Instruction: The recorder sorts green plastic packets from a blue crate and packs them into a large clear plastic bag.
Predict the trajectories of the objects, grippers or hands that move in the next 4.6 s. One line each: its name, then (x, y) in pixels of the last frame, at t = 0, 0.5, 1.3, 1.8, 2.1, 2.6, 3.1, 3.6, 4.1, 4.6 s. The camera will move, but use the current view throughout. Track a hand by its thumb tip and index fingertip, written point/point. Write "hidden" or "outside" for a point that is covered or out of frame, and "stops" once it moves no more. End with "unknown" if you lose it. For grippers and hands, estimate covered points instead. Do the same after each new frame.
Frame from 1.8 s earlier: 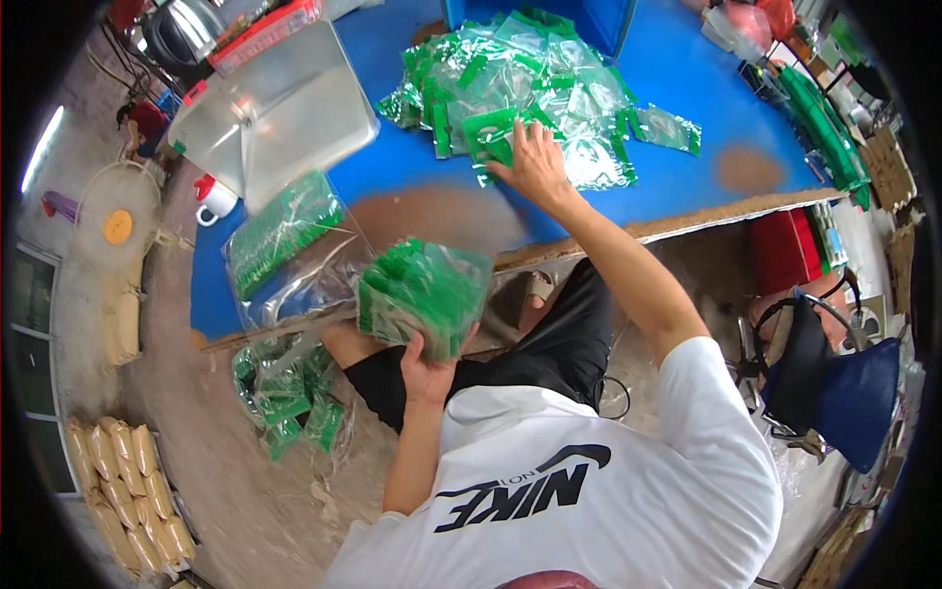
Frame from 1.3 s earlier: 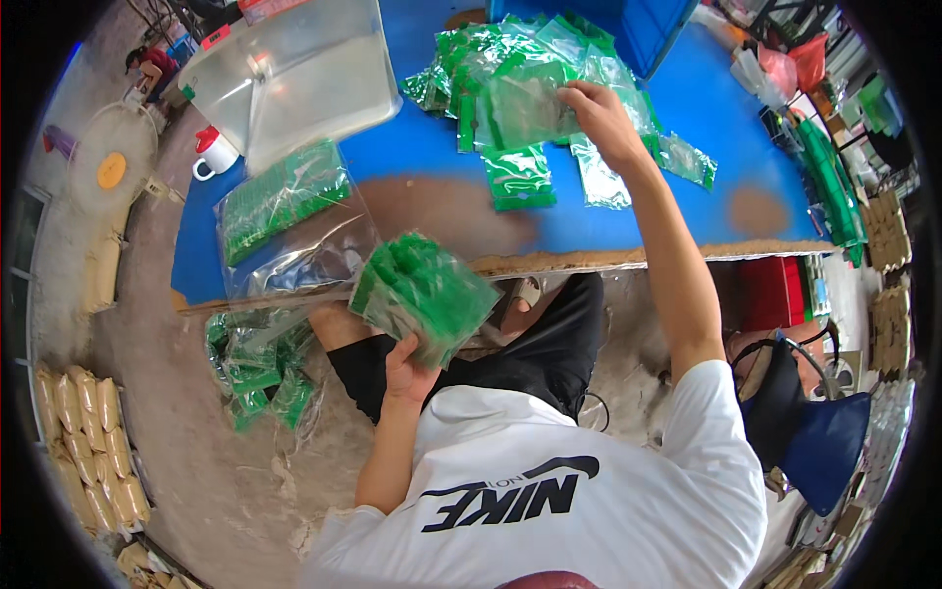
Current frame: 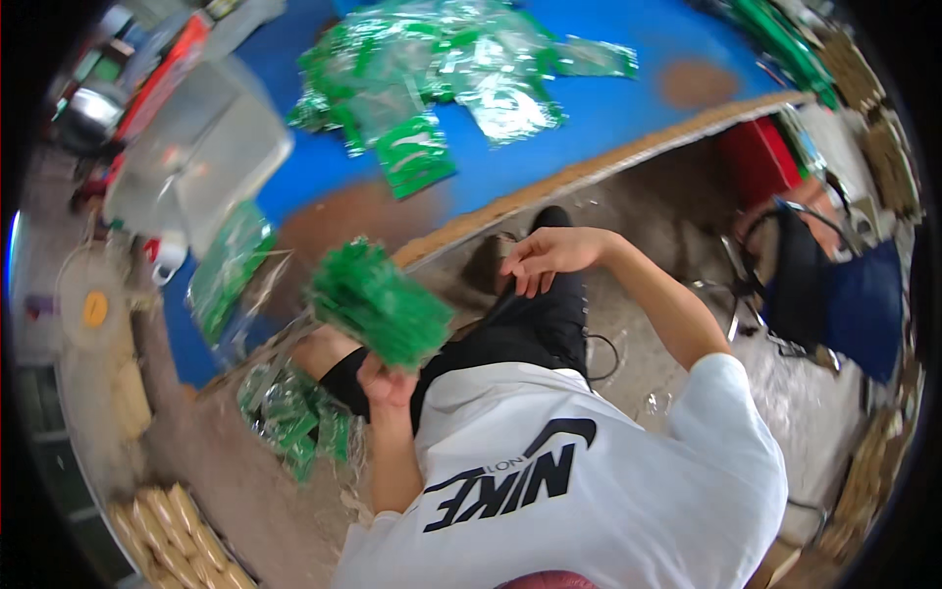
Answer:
stack of green packets: (378, 305) (392, 301) (365, 310) (343, 295) (354, 206) (350, 213) (340, 207) (339, 213) (343, 203) (360, 206)
green and clear packet: (414, 155) (423, 165) (362, 223) hidden hidden hidden hidden hidden hidden hidden
left hand: (370, 354)/(379, 335) (384, 342)/(392, 312) (370, 351)/(368, 317) (385, 323)/(367, 294) (387, 250)/(331, 200) (370, 236)/(288, 192) (310, 249)/(285, 197) (283, 220)/(267, 179) (381, 240)/(317, 186) (385, 248)/(342, 202)
right hand: (517, 269)/(513, 280) (431, 161)/(434, 126) (392, 235)/(383, 200) (393, 304)/(359, 217) (395, 250)/(361, 158) (378, 240)/(358, 163) (373, 242)/(364, 174) (371, 248)/(361, 173) (375, 246)/(362, 170) (396, 256)/(367, 195)

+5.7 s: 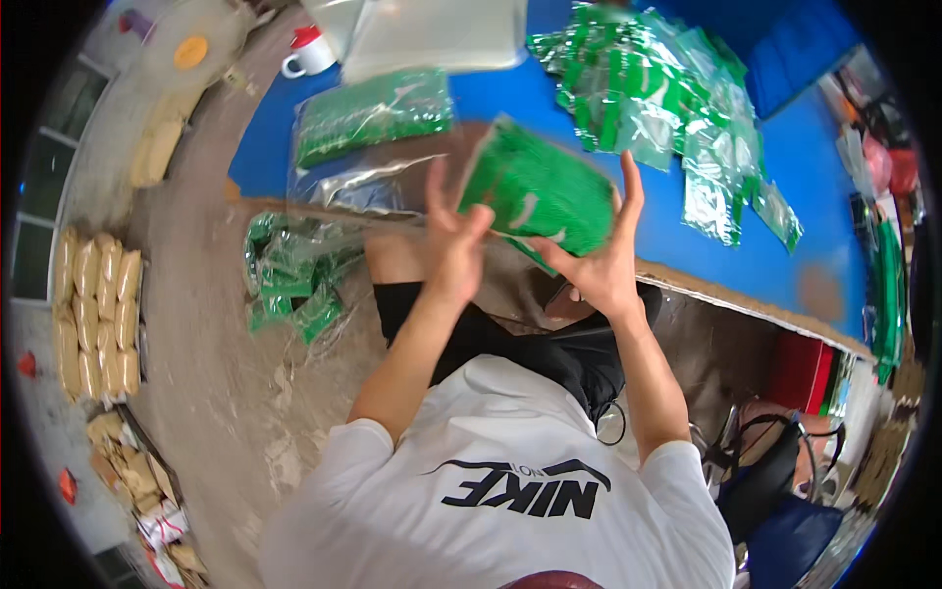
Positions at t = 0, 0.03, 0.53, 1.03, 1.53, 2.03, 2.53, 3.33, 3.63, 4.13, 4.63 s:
stack of green packets: (537, 191) (540, 185) (534, 172) (537, 172) (553, 173) (568, 168) (622, 141) (476, 127) (455, 142) stops
large clear plastic bag of packets: (372, 140) (372, 140) (372, 140) (372, 140) (372, 140) (377, 149) (428, 163) (461, 160) (464, 165) (457, 164) (465, 174)
left hand: (488, 207)/(445, 154) (472, 201)/(425, 148) (499, 151)/(498, 101) (519, 113)/(514, 102) (465, 110)/(470, 117) (354, 211)/(351, 207) (466, 197)/(460, 197) (554, 143)/(539, 138) (367, 105)/(370, 105) (358, 122)/(386, 111) (402, 178)/(408, 114)
right hand: (540, 238)/(632, 154) (538, 231)/(635, 144) (535, 220)/(601, 129) (540, 211)/(589, 146) (550, 219)/(598, 150) (567, 205)/(623, 160) (677, 186)/(639, 164) (501, 137)/(492, 123) (468, 130)/(486, 119) (458, 147)/(502, 125) (440, 194)/(492, 147)

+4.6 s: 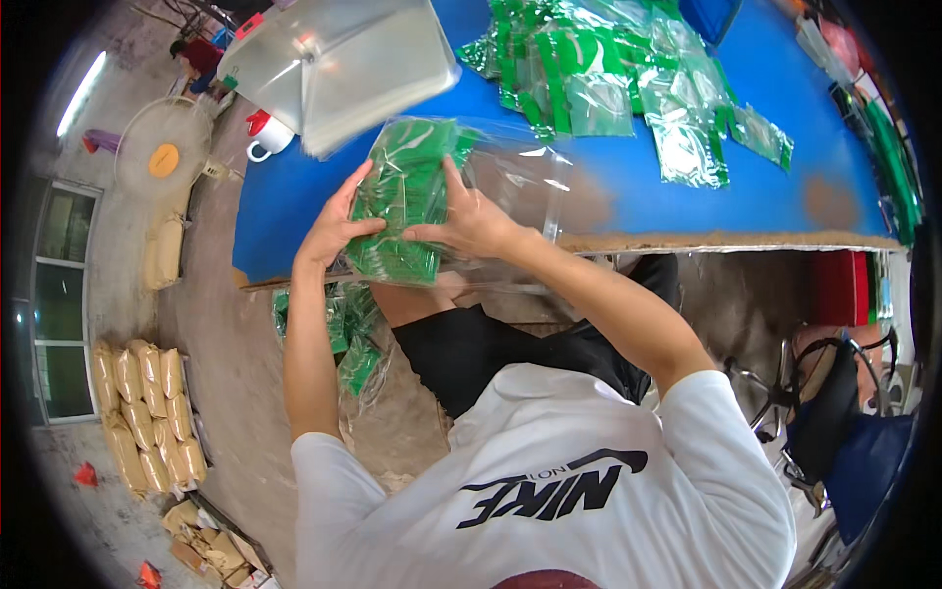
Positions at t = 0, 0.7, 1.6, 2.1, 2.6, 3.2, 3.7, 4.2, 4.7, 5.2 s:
stack of green packets: (417, 174) (428, 155) hidden hidden hidden hidden hidden hidden hidden hidden
large clear plastic bag of packets: (442, 203) (443, 193) (403, 212) (345, 209) stops
stack of green packets: hidden hidden hidden hidden (468, 253) (486, 254) (494, 268) (478, 256) (475, 274) (477, 269)
green and clear packet: hidden hidden hidden hidden (516, 158) (510, 181) hidden hidden hidden hidden
green and clear packet: hidden hidden hidden hidden hidden (496, 132) (496, 132) (484, 147) (483, 184) (490, 233)
left hand: (384, 226)/(373, 165) (401, 213)/(403, 145) (387, 246)/(401, 196) (446, 279)/(458, 297) (484, 284)/(501, 266) (509, 278)/(504, 253) (506, 291)/(501, 272) (494, 275)/(489, 260) (499, 298)/(486, 273) (502, 288)/(498, 271)
right hand: (420, 232)/(459, 170) (457, 178)/(465, 137) (547, 120)/(569, 64) (540, 226)/(560, 161) (510, 296)/(514, 272) (541, 192)/(544, 202) (524, 230)/(530, 189) (546, 191)/(528, 168) (522, 220)/(518, 178) (535, 209)/(529, 196)

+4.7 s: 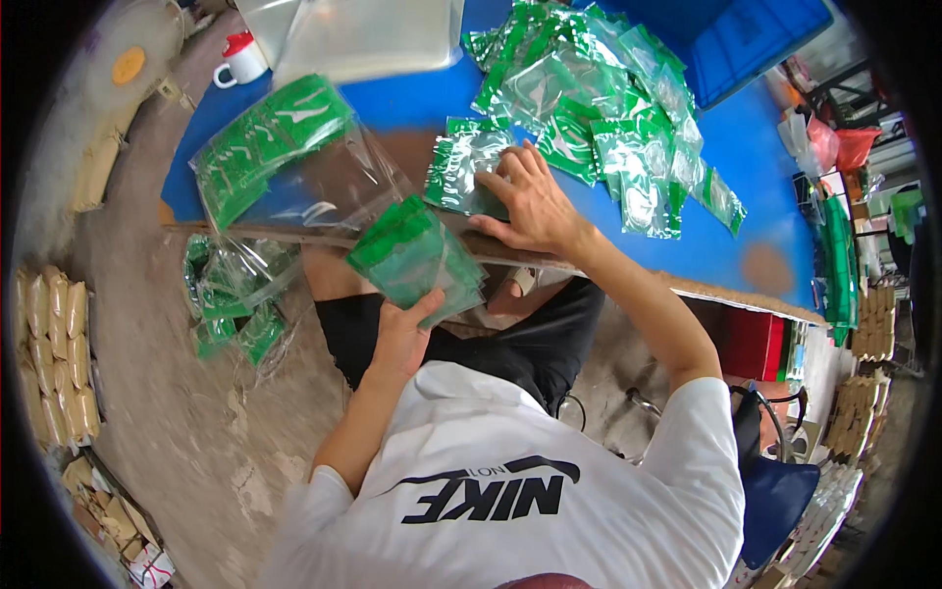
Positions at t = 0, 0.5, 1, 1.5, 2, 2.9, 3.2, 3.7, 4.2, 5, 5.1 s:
stack of green packets: (415, 261) (418, 255) (439, 243) (446, 252) (460, 256) (444, 265) (427, 263) (435, 256) (437, 256) (428, 259) (423, 266)
green and clear packet: (471, 169) (464, 222) hidden hidden hidden hidden hidden hidden hidden hidden hidden
green and clear packet: (570, 144) (570, 144) (570, 144) (505, 206) hidden hidden hidden hidden hidden hidden hidden
green and clear packet: hidden (649, 204) (649, 204) (649, 204) (540, 217) hidden hidden hidden hidden hidden hidden
green and clear packet: hidden hidden hidden hidden (637, 158) (589, 164) (552, 176) (558, 174) hidden hidden hidden
green and clear packet: hidden hidden hidden hidden hidden hidden hidden hidden (538, 181) (535, 192) (508, 223)
left hand: (436, 290)/(426, 261) (441, 280)/(437, 261) (441, 279)/(439, 255) (455, 285)/(467, 255) (464, 292)/(462, 267) (440, 300)/(442, 270) (424, 298)/(428, 267) (433, 283)/(437, 257) (442, 283)/(441, 256) (434, 294)/(431, 258) (422, 306)/(422, 267)
right hand: (478, 215)/(484, 172) (493, 208)/(490, 193) (500, 174)/(518, 141) (539, 235)/(534, 229) (534, 271)/(541, 248) (542, 200)/(563, 173) (552, 183)/(572, 144) (555, 192)/(547, 175) (544, 182)/(570, 143) (527, 252)/(547, 189) (515, 288)/(521, 216)

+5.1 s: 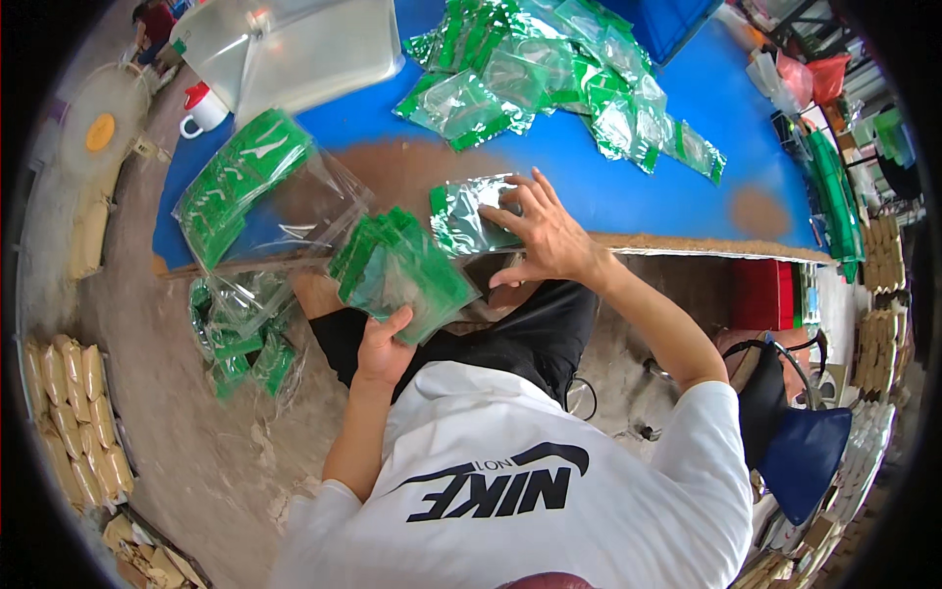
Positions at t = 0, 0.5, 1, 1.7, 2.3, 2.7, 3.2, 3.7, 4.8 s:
stack of green packets: (402, 272) (401, 262) (382, 260) (380, 271) (409, 257) (379, 275) (358, 268) (402, 264) (378, 268)
green and clear packet: (462, 109) (452, 106) (410, 225) hidden hidden hidden hidden hidden hidden
green and clear packet: hidden hidden (430, 121) (434, 163) (443, 205) hidden hidden hidden hidden
green and clear packet: hidden hidden hidden (483, 153) (524, 196) (503, 212) hidden hidden hidden
left hand: (407, 310)/(403, 273) (410, 300)/(400, 270) (395, 297)/(383, 264) (383, 310)/(384, 278) (422, 294)/(416, 260) (373, 325)/(383, 285) (355, 315)/(359, 279) (391, 311)/(397, 279) (373, 322)/(384, 284)
right hand: (494, 278)/(487, 206) (433, 137)/(452, 122) (439, 205)/(421, 192) (493, 148)/(488, 125) (475, 201)/(468, 184) (528, 230)/(520, 206) (438, 181)/(452, 167) (623, 106)/(659, 100) (433, 183)/(454, 153)

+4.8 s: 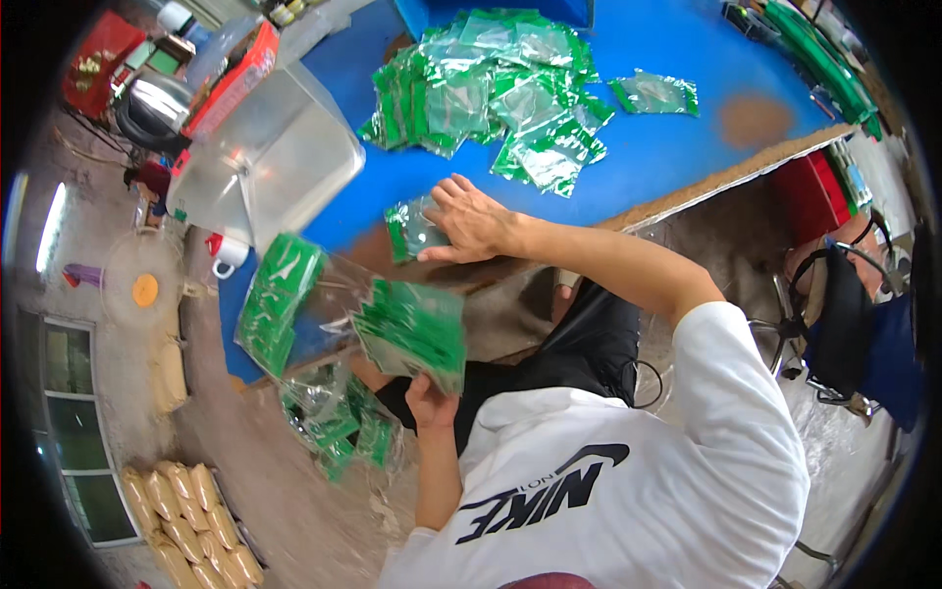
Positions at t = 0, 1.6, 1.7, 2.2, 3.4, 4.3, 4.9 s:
stack of green packets: (412, 331) (435, 319) (423, 325) (432, 320) (415, 315) (411, 337) (422, 228)
green and clear packet: hidden (549, 140) (490, 192) hidden hidden hidden hidden
green and clear packet: hidden (527, 98) (527, 98) (499, 156) hidden hidden hidden
green and clear packet: hidden hidden hidden hidden (422, 165) (446, 273) hidden
left hand: (422, 378)/(425, 342) (433, 374)/(438, 336) (422, 376)/(430, 342) (433, 370)/(429, 337) (424, 362)/(421, 333) (411, 385)/(416, 349) (441, 270)/(416, 227)
right hand: (427, 244)/(438, 209) (483, 181)/(503, 158) (476, 247)/(490, 224) (468, 247)/(480, 184) (445, 200)/(446, 167) (499, 293)/(465, 276) (451, 272)/(440, 164)

